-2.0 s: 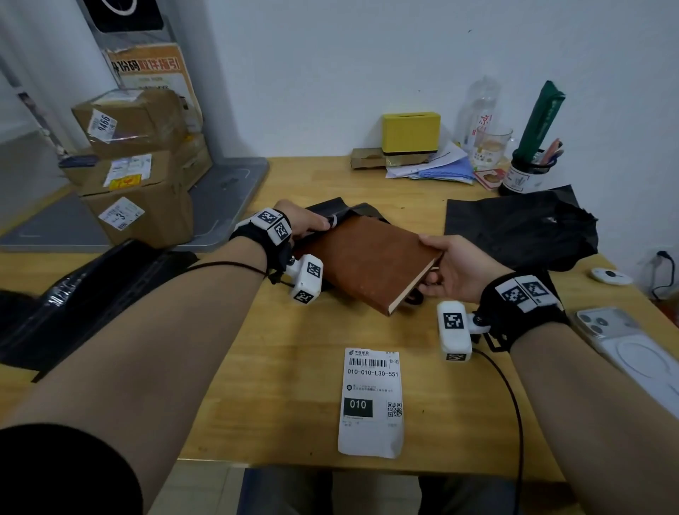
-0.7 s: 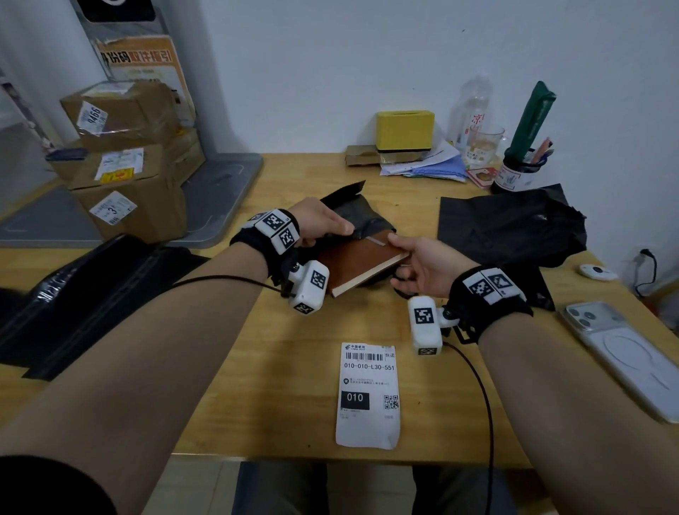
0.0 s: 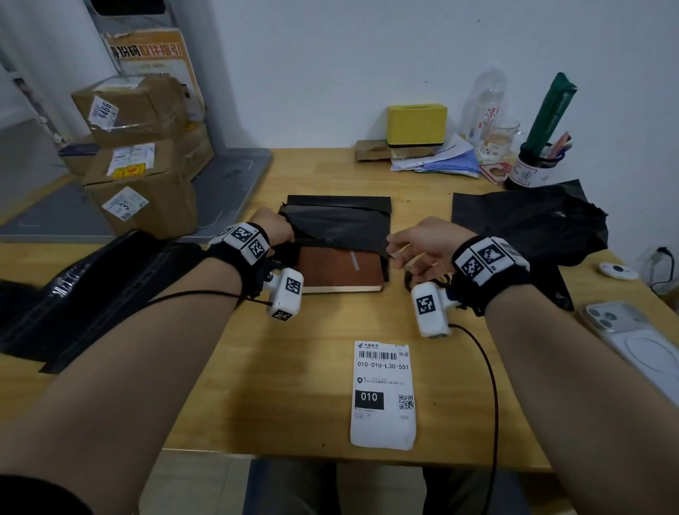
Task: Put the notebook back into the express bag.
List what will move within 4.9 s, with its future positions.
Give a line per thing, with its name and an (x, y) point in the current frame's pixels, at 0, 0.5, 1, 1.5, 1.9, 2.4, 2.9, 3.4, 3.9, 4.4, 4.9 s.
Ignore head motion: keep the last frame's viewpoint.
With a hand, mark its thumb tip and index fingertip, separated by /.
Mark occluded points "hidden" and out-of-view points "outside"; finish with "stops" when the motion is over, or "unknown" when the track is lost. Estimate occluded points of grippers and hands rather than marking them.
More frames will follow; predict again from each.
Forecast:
brown leather notebook: (341, 268) (341, 268) (341, 268) (341, 268) (341, 268) (334, 250) (339, 194) hidden hidden hidden hidden
black plastic express bag: (337, 224) (333, 221) (331, 219) (324, 222) (321, 223) (324, 213) (332, 214) (332, 187) (341, 175) (358, 114) (369, 135)
left hand: (294, 239)/(286, 234) (277, 245)/(264, 250) (278, 243)/(265, 251) (269, 254)/(265, 257) (270, 253)/(256, 256) (276, 241)/(262, 248) (268, 201)/(271, 205) (269, 159)/(275, 164) (267, 101)/(275, 108) (292, 45)/(293, 53) (313, 90)/(313, 96)
right hand: (387, 237)/(391, 252) (380, 249)/(385, 264) (381, 255)/(381, 262) (383, 255)/(388, 264) (381, 266)/(392, 270) (379, 240)/(383, 249) (395, 193)/(397, 195) (404, 147)/(408, 153) (427, 89)/(425, 88) (443, 49)/(437, 56) (448, 98)/(447, 105)

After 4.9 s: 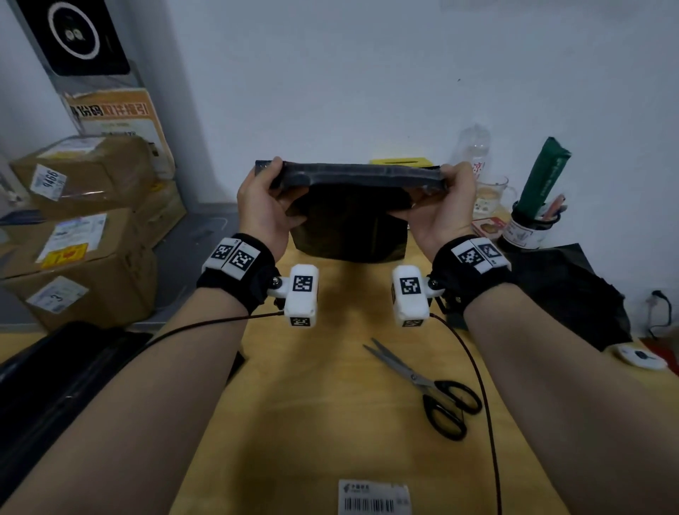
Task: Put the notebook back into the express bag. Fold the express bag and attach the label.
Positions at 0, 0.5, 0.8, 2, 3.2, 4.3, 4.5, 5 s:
black plastic express bag: (350, 212) (353, 292) (369, 325) (371, 331) (368, 336) (368, 341) (366, 341) (359, 338)
clear adhesive backing strip: hidden hidden hidden hidden hidden (344, 392) (347, 393) (364, 387)
left hand: (284, 164)/(284, 170) (289, 282)/(294, 287) (314, 358)/(316, 365) (328, 378)/(333, 379) (327, 377)/(321, 396) (304, 392)/(303, 396) (300, 399)/(294, 390) (299, 399)/(292, 390)
right hand: (437, 172)/(438, 183) (442, 267)/(443, 274) (464, 332)/(475, 338) (334, 374)/(326, 380) (333, 374)/(330, 378) (351, 380)/(352, 385) (355, 383)/(357, 389) (389, 365)/(385, 368)

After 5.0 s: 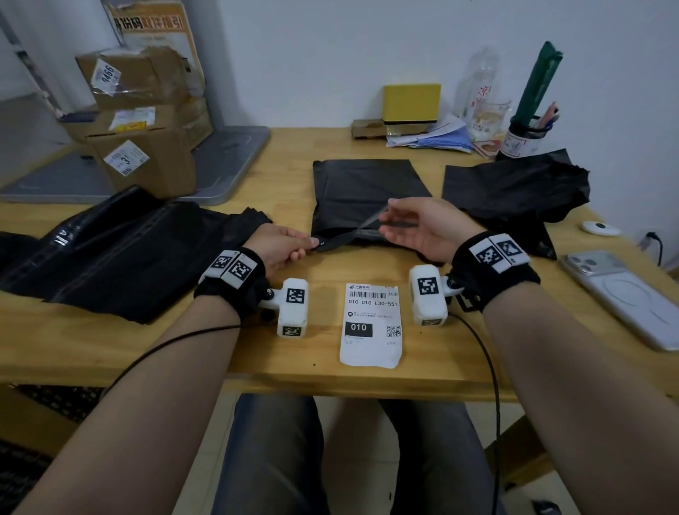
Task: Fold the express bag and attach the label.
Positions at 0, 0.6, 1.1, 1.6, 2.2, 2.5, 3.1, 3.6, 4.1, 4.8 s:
clear adhesive backing strip: (368, 222) (403, 229) (423, 215) (442, 201) hidden hidden hidden hidden hidden hidden
left hand: (317, 240)/(310, 241) (311, 241)/(307, 241) (311, 243)/(307, 240) (310, 242)/(306, 239) (300, 242)/(298, 235) (294, 241)/(292, 237) (289, 231)/(313, 227) (292, 233)/(306, 224) (294, 229)/(305, 229) (304, 229)/(301, 236)
right hand: (388, 203)/(385, 207) (417, 188)/(419, 194) (426, 226)/(448, 231) (460, 190)/(452, 196) (465, 198)/(469, 217) (446, 215)/(450, 222) (452, 237)/(425, 226) (444, 234)/(428, 226) (447, 229)/(424, 228) (430, 232)/(440, 238)

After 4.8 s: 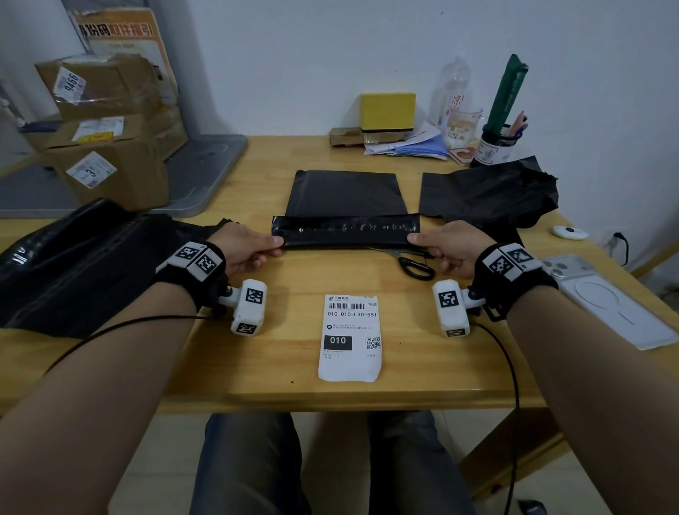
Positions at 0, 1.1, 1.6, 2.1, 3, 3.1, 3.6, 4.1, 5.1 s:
left hand: (282, 240)/(279, 247) (282, 253)/(269, 261) (321, 192)/(331, 213) (333, 205)/(345, 219) (295, 214)/(312, 227) (293, 214)/(309, 228) (282, 213)/(292, 227) (326, 213)/(341, 228) (310, 213)/(329, 234)
right hand: (407, 240)/(418, 246) (404, 245)/(432, 245) (389, 181)/(380, 197) (350, 195)/(341, 206) (356, 209)/(348, 217) (357, 209)/(349, 217) (358, 210)/(349, 217) (359, 210)/(354, 219) (387, 215)/(364, 225)

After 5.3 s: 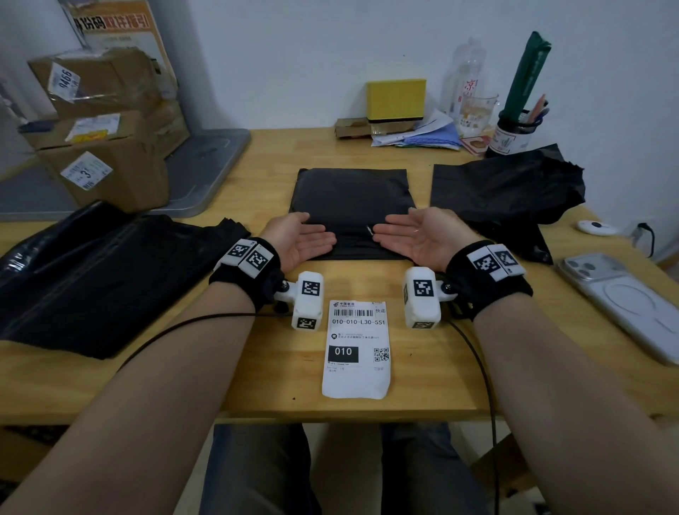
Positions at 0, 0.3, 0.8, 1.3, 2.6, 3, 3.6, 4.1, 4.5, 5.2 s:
left hand: (312, 216)/(328, 233) (288, 222)/(304, 235) (277, 223)/(289, 227) (323, 218)/(342, 230) (302, 246)/(310, 249) (329, 271)/(333, 276) (338, 268)/(343, 280) (337, 274)/(336, 279) (355, 306)/(358, 295) (348, 293)/(340, 285)
right hand: (407, 214)/(383, 223) (425, 215)/(401, 226) (459, 204)/(435, 216) (367, 209)/(346, 222) (416, 241)/(413, 253) (377, 295)/(405, 298) (371, 305)/(404, 295) (378, 304)/(406, 297) (367, 301)/(397, 290) (355, 285)/(372, 290)

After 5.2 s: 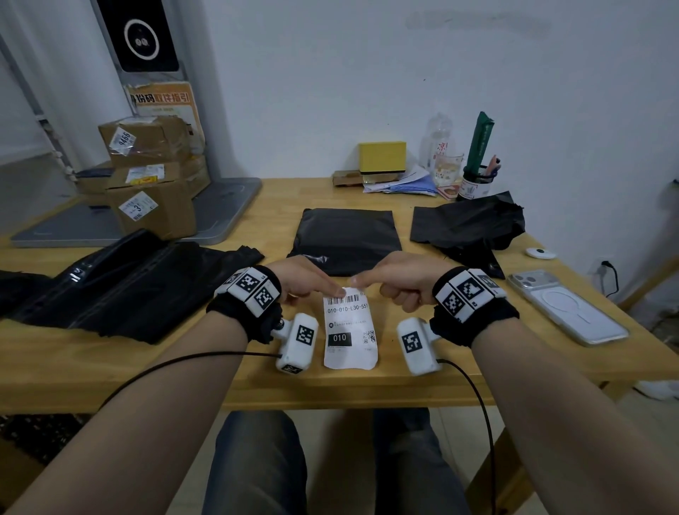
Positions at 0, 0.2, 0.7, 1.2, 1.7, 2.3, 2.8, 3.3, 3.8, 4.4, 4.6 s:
white shipping label: (349, 329) (350, 300) (347, 228) (350, 212) (347, 222) stops
left hand: (344, 295)/(338, 292) (344, 272)/(339, 273) (332, 200)/(330, 204) (344, 194)/(340, 191) (341, 209)/(338, 207) (340, 213)/(336, 210) (339, 219)/(333, 214) (349, 213)/(351, 225) (341, 203)/(343, 215) (338, 186)/(348, 204) (358, 200)/(362, 226)
right hand: (349, 285)/(362, 294) (355, 310)/(370, 317) (369, 250)/(370, 268) (363, 228)/(363, 246) (359, 235)/(362, 246) (359, 240)/(362, 248) (357, 239)/(370, 244) (376, 201)/(382, 208) (377, 208)/(384, 213) stops

